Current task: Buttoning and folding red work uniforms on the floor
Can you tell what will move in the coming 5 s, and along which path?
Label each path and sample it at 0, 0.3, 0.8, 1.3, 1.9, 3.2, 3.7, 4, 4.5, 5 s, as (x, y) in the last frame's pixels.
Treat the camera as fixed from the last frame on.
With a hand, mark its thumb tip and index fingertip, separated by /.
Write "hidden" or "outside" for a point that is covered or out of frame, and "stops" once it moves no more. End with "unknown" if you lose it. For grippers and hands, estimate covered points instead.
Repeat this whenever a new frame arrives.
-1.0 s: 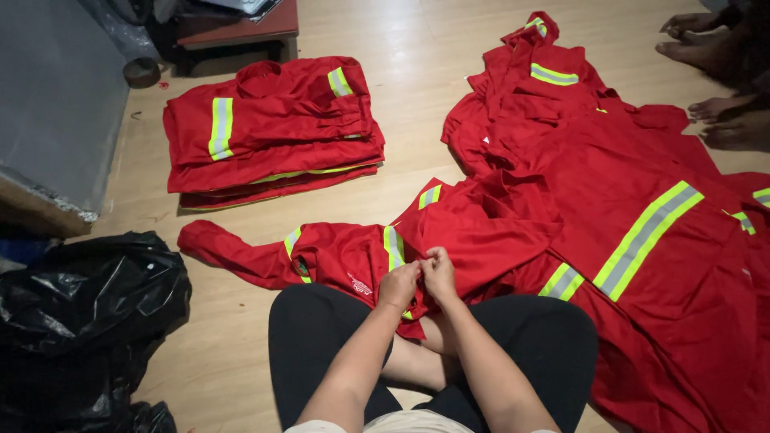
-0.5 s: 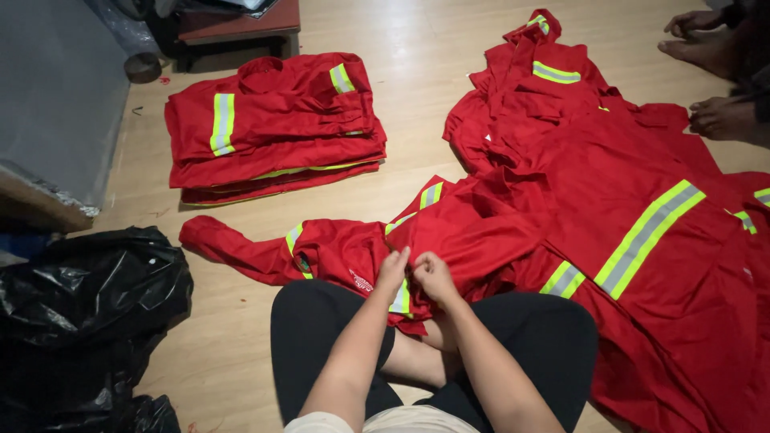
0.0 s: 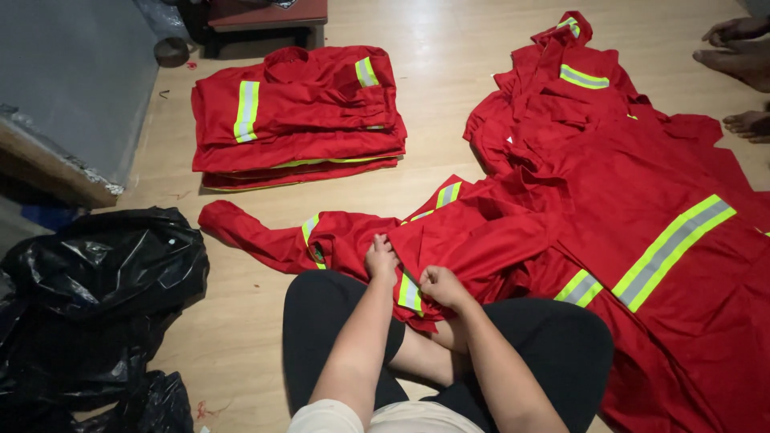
left hand: (377, 232)/(386, 231) (378, 232)/(378, 232) (381, 232)/(381, 236) (428, 252)/(417, 236) (424, 263)/(423, 250) (434, 262)/(428, 249) (435, 257)/(426, 247) (421, 243)/(418, 243) (413, 242)/(390, 220) (419, 234)/(416, 225)
right hand: (422, 288)/(418, 283) (426, 279)/(424, 278) (475, 262)/(485, 255) (419, 276)/(413, 261) (459, 246)/(468, 223) (470, 232)/(469, 241) (435, 252)/(445, 253) (432, 252)/(435, 255) (463, 239)/(465, 242) (403, 293)/(411, 292)

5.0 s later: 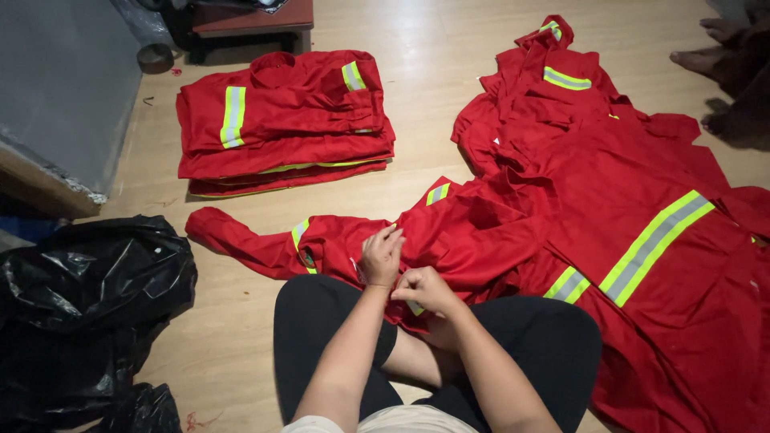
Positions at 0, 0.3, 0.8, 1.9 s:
left hand: (406, 238)/(403, 229) (366, 234)/(365, 229) (371, 236)/(371, 231) (363, 244)/(367, 241)
right hand: (391, 298)/(399, 297) (439, 244)/(433, 241) (539, 269)/(542, 250) (464, 317)/(474, 296)

